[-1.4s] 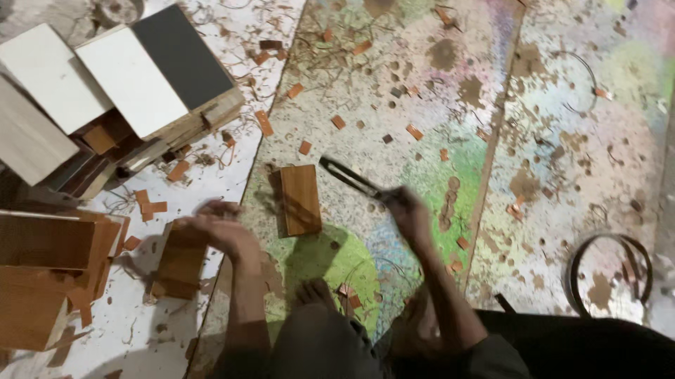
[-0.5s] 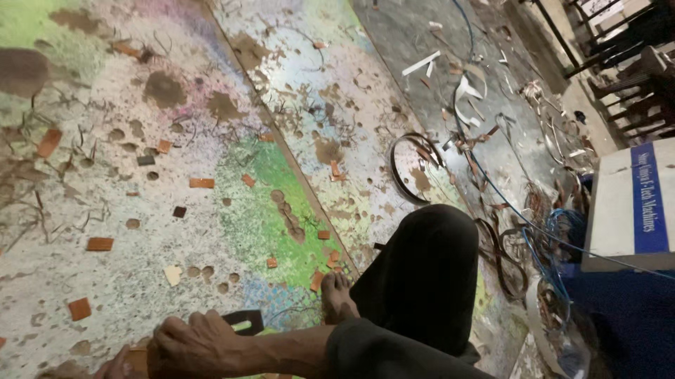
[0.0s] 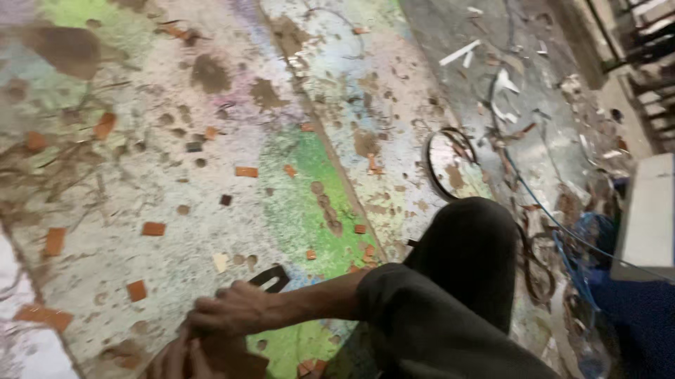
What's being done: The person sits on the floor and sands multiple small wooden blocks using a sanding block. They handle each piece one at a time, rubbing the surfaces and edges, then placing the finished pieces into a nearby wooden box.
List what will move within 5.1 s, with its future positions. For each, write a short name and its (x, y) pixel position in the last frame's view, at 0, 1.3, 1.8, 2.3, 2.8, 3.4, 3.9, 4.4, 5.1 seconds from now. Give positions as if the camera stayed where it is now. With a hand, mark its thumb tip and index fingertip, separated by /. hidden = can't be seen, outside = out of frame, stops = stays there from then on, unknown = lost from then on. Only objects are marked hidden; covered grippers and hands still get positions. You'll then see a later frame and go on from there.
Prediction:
black slotted metal blade: (251, 292) (291, 291) (265, 283) (295, 305) (284, 302) (288, 312) (271, 295) (240, 234) (242, 281)
brown woodgrain block: (216, 358) (226, 347) (223, 358) (226, 366) (229, 342) (218, 339) (207, 370) (206, 325) (195, 312)
left hand: (188, 341)/(183, 336) (217, 322)/(204, 311) (229, 337)/(225, 322) (173, 374)/(158, 368) (191, 337)/(185, 325) (178, 334)/(149, 330) (221, 332)/(216, 314) (255, 354)/(217, 334) (242, 327)/(202, 324)
right hand: (211, 330)/(188, 315) (245, 322)/(241, 298) (249, 323)/(218, 309) (264, 349)/(250, 325) (236, 328)/(229, 307) (257, 325)/(245, 301) (241, 294)/(236, 276) (241, 280)/(236, 271) (241, 322)/(238, 319)

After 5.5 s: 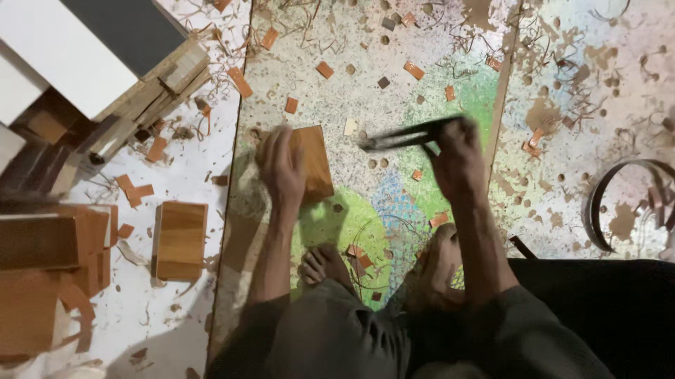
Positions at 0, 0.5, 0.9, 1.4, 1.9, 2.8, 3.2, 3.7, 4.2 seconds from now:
black slotted metal blade: (411, 135) (381, 224) (371, 166) (368, 184) (348, 145) (362, 192) (354, 178) (373, 211) (322, 155)
brown woodgrain block: (308, 164) (316, 189) (323, 196) (316, 211) (316, 211) (288, 223) (265, 221) (296, 203) (300, 205)
left hand: (299, 144)/(288, 131) (305, 160)/(307, 153) (312, 168)/(311, 154) (314, 178)/(311, 171) (319, 185)/(312, 174) (316, 201)/(315, 195) (277, 191)/(271, 185) (287, 190)/(281, 171) (287, 194)/(278, 180)
right hand: (448, 133)/(452, 130) (336, 212)/(349, 194) (327, 177)/(326, 151) (325, 190)/(322, 175) (323, 187)/(313, 179) (324, 209)/(320, 181) (323, 200)/(311, 190) (332, 221)/(331, 195) (282, 186)/(270, 165)

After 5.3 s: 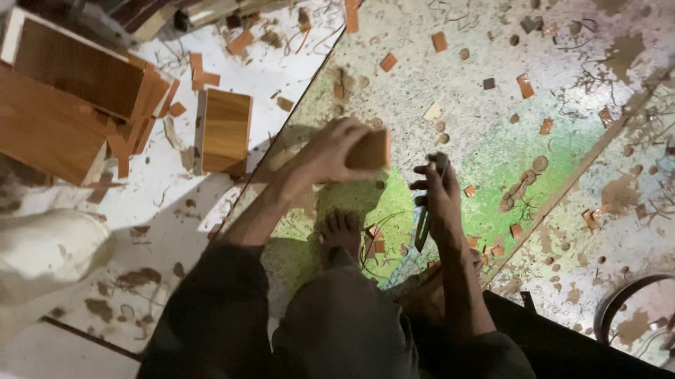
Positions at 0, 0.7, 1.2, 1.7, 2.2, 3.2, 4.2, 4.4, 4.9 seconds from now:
black slotted metal blade: (429, 205) (358, 188) (416, 191) (443, 202) (439, 179) (406, 194) (500, 175) (445, 179) (385, 173)
brown woodgrain block: (364, 151) (267, 28) outside stops
brown woodgrain block: (226, 132) (226, 132) (225, 110) (432, 37) (351, 139) (356, 179) (340, 189) (337, 177) (341, 180)
left hand: (371, 177)/(364, 135) (226, 6)/outside (249, 89)/(202, 64) (411, 59)/(387, 8) (316, 150)/(314, 115) (355, 167)/(353, 159) (360, 177)/(373, 158) (350, 160)/(357, 143) (339, 168)/(335, 164)
right hand: (428, 165)/(426, 155) (343, 190)/(340, 172) (430, 149)/(428, 142) (468, 164)/(479, 159) (462, 147)/(470, 136) (415, 212)/(413, 192) (512, 174)/(510, 176) (461, 185)/(464, 181) (397, 181)/(393, 178)

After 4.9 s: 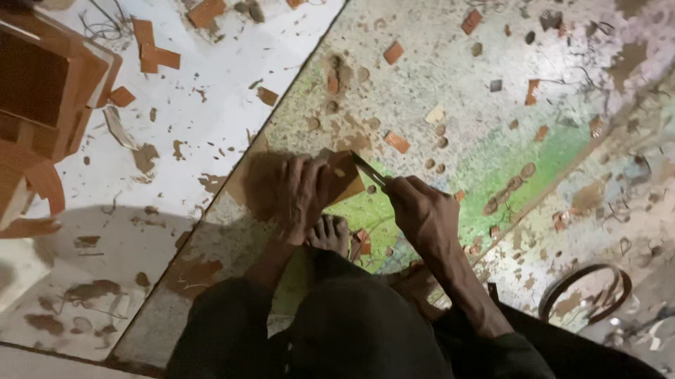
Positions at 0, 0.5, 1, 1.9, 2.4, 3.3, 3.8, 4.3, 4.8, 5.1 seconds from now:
black slotted metal blade: (380, 179) (355, 155) (455, 179) (499, 50) (438, 54) (419, 202) (402, 173) (414, 98) (399, 196) (389, 165)
brown woodgrain block: (329, 181) (325, 187) (331, 155) (352, 112) (355, 117) (352, 134) (348, 159) (348, 159) (337, 149) (328, 154)
left hand: (325, 165)/(321, 160) (330, 175)/(321, 172) (344, 189)/(312, 142) (360, 165)/(350, 113) (332, 142)/(351, 113) (373, 103)/(377, 91) (357, 120)/(367, 114) (366, 134)/(363, 94) (337, 134)/(346, 123) (342, 145)/(345, 131)
right hand: (392, 189)/(388, 185) (370, 153)/(381, 154) (466, 178)/(441, 173) (490, 115)/(483, 106) (395, 89)/(397, 83) (385, 187)/(422, 156) (359, 135)/(378, 124) (359, 134)/(360, 117) (349, 169)/(369, 150) (346, 153)/(350, 126)

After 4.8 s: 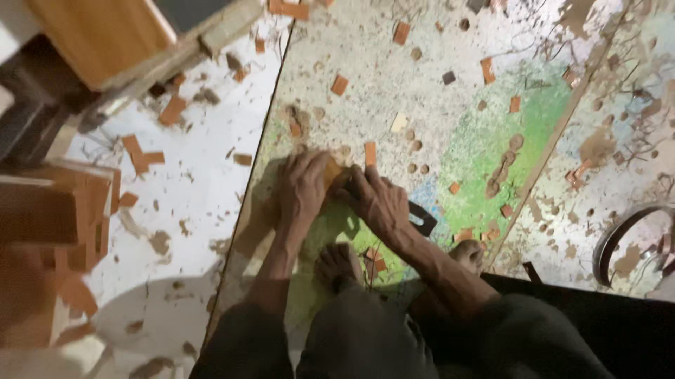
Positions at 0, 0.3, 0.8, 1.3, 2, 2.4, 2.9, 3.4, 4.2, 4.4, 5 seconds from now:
black slotted metal blade: (394, 204) (378, 177) (361, 130) (404, 219) (368, 122) (419, 173) (387, 92) (370, 146) (431, 179) (409, 232) (398, 196)
brown woodgrain block: (323, 179) (314, 187) (317, 193) (324, 180) (328, 182) (338, 190) (323, 145) (325, 144) (339, 176) (343, 184) (344, 198)
left hand: (318, 166)/(323, 154) (324, 175)/(323, 162) (292, 182)/(291, 168) (307, 149)/(306, 138) (304, 151)/(298, 132) (331, 179)/(309, 153) (334, 193)/(322, 158) (336, 190)/(323, 158) (334, 129)/(330, 126) (327, 150)/(328, 143) (326, 165)/(334, 154)
right hand: (340, 193)/(353, 170) (335, 179)/(330, 155) (328, 180)/(327, 164) (351, 211)/(359, 190) (319, 139)/(312, 118) (415, 137)/(419, 129) (364, 134)/(363, 124) (351, 162)/(358, 144) (401, 177)/(424, 142) (357, 220)/(371, 185) (340, 181)/(354, 160)

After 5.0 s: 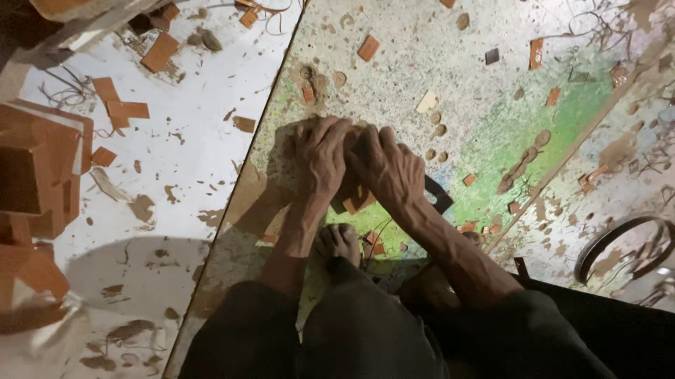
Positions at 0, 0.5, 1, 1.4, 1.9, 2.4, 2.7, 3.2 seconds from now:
black slotted metal blade: (409, 179) (413, 105) (398, 217) (421, 200) (426, 160) (415, 192) (413, 212) (414, 100)
brown woodgrain block: (350, 174) (351, 176) (346, 157) (332, 165) (317, 168) (326, 177) (344, 150) (345, 145)
left hand: (336, 135)/(346, 124) (340, 142)/(339, 136) (351, 137)/(344, 118) (352, 145)/(359, 126) (356, 154)/(359, 143) (299, 146)/(284, 130) (339, 108)/(344, 92) (331, 109)/(332, 89)
right hand: (348, 155)/(367, 133) (354, 152)/(354, 123) (354, 222)/(361, 179) (369, 181)/(388, 158) (372, 164)/(377, 128) (363, 194)/(367, 165) (361, 191)/(377, 167) (362, 74)/(387, 69)

